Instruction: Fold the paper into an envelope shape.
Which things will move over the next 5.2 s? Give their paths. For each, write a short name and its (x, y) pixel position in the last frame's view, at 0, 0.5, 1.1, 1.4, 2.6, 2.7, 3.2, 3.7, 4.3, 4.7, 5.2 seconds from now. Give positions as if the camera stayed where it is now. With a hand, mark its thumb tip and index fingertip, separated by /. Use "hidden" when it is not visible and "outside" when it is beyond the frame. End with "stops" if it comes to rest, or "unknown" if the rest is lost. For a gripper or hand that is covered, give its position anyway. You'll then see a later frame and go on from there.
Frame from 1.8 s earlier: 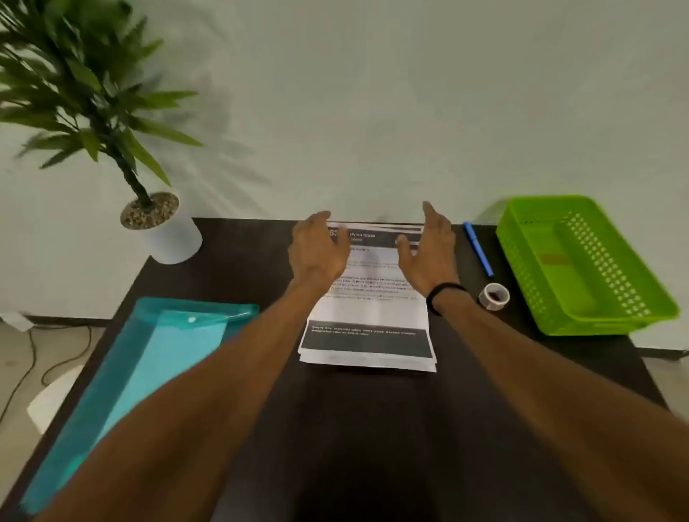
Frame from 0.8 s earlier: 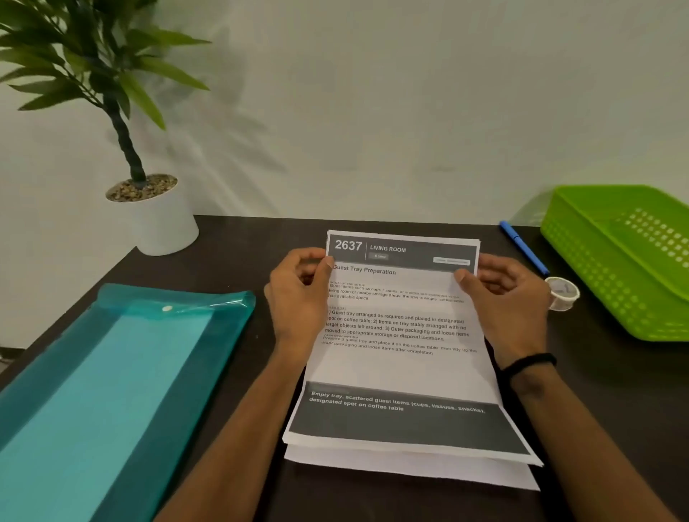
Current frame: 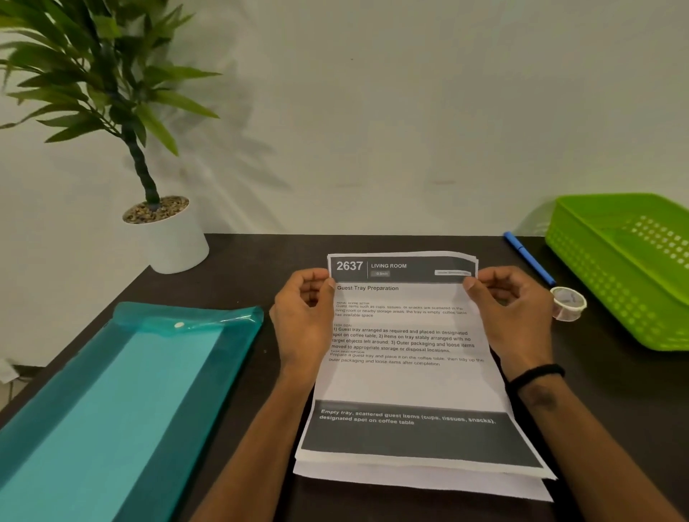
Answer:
printed paper sheet (2637 Living Room): (409, 355) (417, 346) (417, 359) (413, 359) (417, 343) (417, 344) (415, 347) (413, 363) (415, 348) (415, 346) (426, 396)
left hand: (329, 278)/(323, 270) (333, 276)/(331, 266) (331, 262)/(349, 279) (343, 286)/(351, 271) (335, 281)/(338, 269) (335, 282)/(337, 269) (330, 281)/(340, 271) (340, 269)/(343, 273) (347, 272)/(341, 265) (364, 284)/(364, 267) (386, 312)/(379, 307)
right hand: (466, 277)/(476, 273) (483, 271)/(488, 261) (477, 267)/(486, 263) (476, 270)/(479, 266) (474, 274)/(481, 263) (474, 276)/(482, 264) (472, 285)/(481, 269) (476, 272)/(472, 273) (461, 290)/(462, 273) (458, 290)/(463, 281) (431, 316)/(434, 302)

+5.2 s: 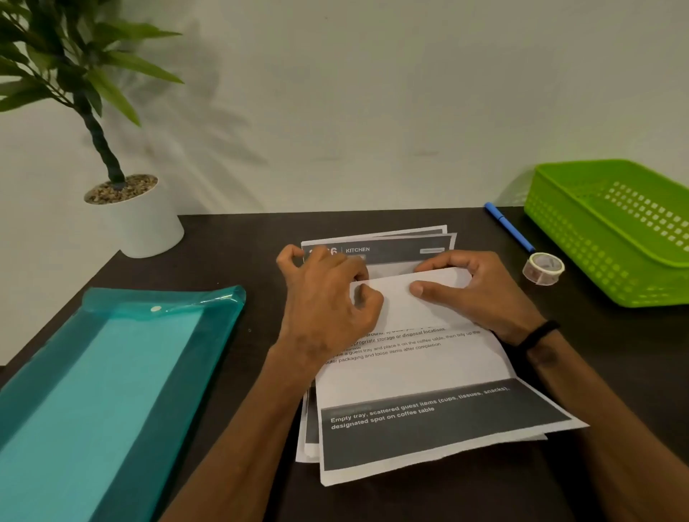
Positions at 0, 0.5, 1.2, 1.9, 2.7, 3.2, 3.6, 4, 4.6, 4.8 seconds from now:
printed paper sheet (2637 Living Room): (415, 364) (414, 355) (406, 337) (400, 328) (394, 293) (404, 294) (405, 300) (404, 302) (395, 294) (394, 301)
left hand: (372, 284)/(365, 280) (381, 277)/(374, 276) (330, 251)/(332, 258) (312, 241)/(317, 243) (320, 253)/(326, 258) (321, 259)/(324, 248) (308, 263)/(327, 257) (327, 261)/(325, 252) (341, 252)/(319, 233) (351, 260)/(339, 242)
right hand: (417, 286)/(419, 272) (419, 276)/(418, 273) (438, 259)/(435, 258) (458, 249)/(452, 246) (442, 255)/(441, 241) (452, 255)/(452, 236) (458, 263)/(450, 252) (468, 255)/(448, 251) (440, 262)/(439, 244) (436, 264)/(438, 250)

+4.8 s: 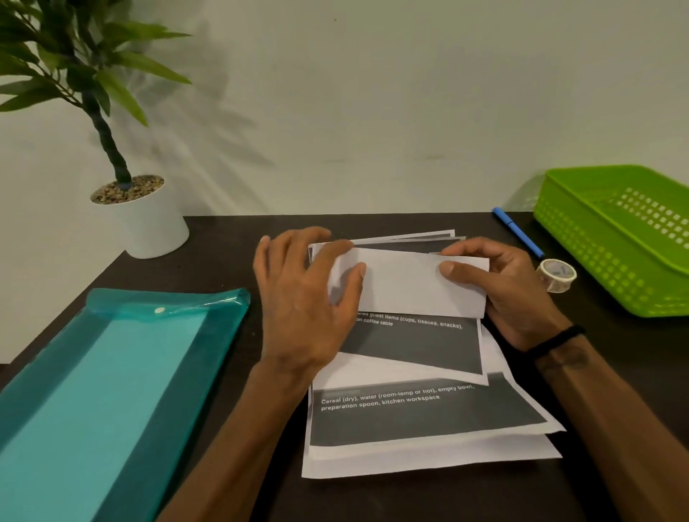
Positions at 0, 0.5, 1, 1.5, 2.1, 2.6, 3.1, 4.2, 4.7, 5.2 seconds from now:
printed paper sheet (2637 Living Room): (401, 307) (399, 351) (414, 322) (412, 282) (402, 273) (397, 272) (389, 269) (401, 291) (428, 329) (413, 342)
left hand: (358, 264)/(346, 246) (396, 296)/(388, 294) (340, 272)/(341, 278) (353, 269)/(350, 256) (316, 266)/(332, 261) (329, 256)/(338, 263) (337, 262)/(315, 232) (344, 262)/(343, 263) (370, 281)/(366, 294) (355, 266)/(361, 277)
right hand: (444, 269)/(447, 255) (408, 295)/(407, 285) (444, 269)/(452, 260) (456, 255)/(452, 235) (450, 268)/(440, 256) (447, 251)/(441, 257) (445, 259)/(453, 229) (438, 285)/(433, 278) (428, 289)/(422, 278) (405, 283)/(399, 263)

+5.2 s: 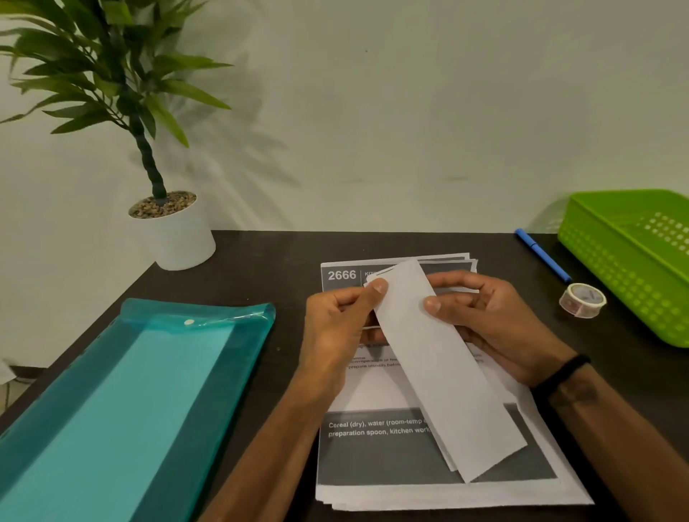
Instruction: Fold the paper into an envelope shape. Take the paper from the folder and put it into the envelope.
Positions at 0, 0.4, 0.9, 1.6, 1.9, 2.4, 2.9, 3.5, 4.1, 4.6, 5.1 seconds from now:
printed paper sheet (2637 Living Room): (439, 364) (452, 379) (456, 381) (460, 382) (457, 377) (471, 391) (461, 383) (398, 315) (414, 369) outside outside
left hand: (382, 285)/(387, 296) (397, 292)/(399, 312) (399, 296)/(400, 314) (398, 299)/(396, 321) (395, 296)/(395, 318) (403, 305)/(404, 304) (401, 302)/(397, 309) (329, 263)/(330, 271) (302, 320)/(310, 337) outside outside
right hand: (433, 304)/(425, 283) (418, 305)/(420, 263) (423, 301)/(421, 276) (433, 289)/(420, 286) (430, 289)/(430, 291) (413, 309)/(417, 313) (411, 331)/(413, 315) (440, 323)/(439, 310) (506, 410)/(524, 335) outside outside

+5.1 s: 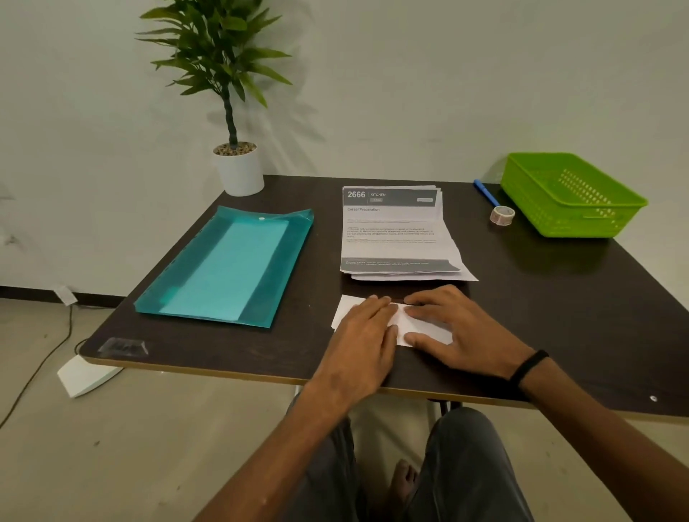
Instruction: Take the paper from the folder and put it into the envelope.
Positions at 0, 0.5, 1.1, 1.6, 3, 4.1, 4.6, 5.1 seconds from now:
printed paper sheet (2637 Living Room): (401, 324) (417, 329) (408, 330) stops
long white envelope: (231, 264) (231, 264) (231, 264) (231, 264) (246, 291) (255, 199) (299, 127) (380, 209)
teal plastic snap folder: (231, 264) (231, 264) (224, 278) (245, 277) (234, 286) (242, 286) (243, 283) (230, 277)
left hand: (394, 322)/(392, 294) (367, 315)/(362, 291) (265, 236)/(263, 238) (272, 241)/(254, 216) (245, 215)/(243, 214) (258, 222)/(252, 220) (251, 199)/(248, 204) (400, 116)/(392, 99)
right hand: (407, 336)/(403, 306) (444, 324)/(458, 320) (283, 238)/(289, 246) (277, 223)/(264, 203) (261, 220)/(262, 220) (294, 133)/(284, 133) (355, 75)/(348, 72) (399, 45)/(407, 78)

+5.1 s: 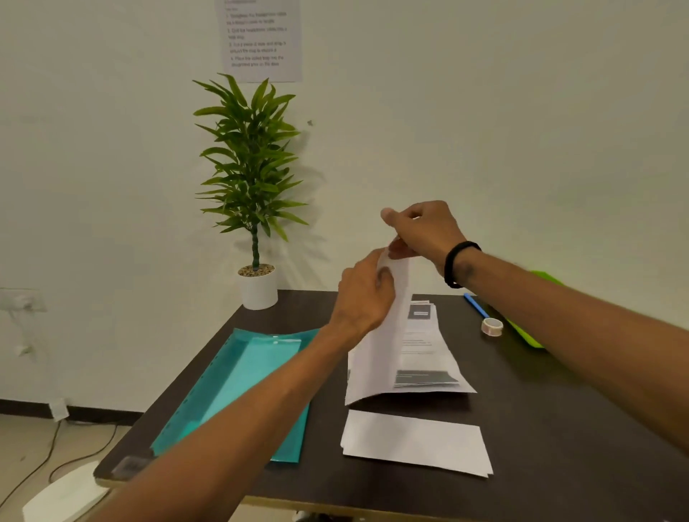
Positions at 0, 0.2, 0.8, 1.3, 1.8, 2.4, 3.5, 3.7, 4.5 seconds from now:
long white envelope: (382, 334) (412, 349) (427, 360) (418, 341) (416, 338) (417, 339) (415, 342) (408, 343) (403, 295)
left hand: (393, 261)/(386, 247) (394, 269)/(389, 263) (385, 318)/(377, 294) (386, 328)/(386, 310) (385, 324)/(386, 317) (376, 318)/(376, 317) (381, 323)/(379, 320) (392, 320)/(387, 313) (353, 292)/(363, 295)
right hand: (389, 217)/(397, 235) (398, 232)/(412, 227) (434, 325)/(434, 305) (424, 332)/(427, 313) (426, 334)/(427, 317) (421, 336)/(423, 316) (420, 334)/(423, 319) (424, 321)/(421, 323) (418, 338)/(414, 324)

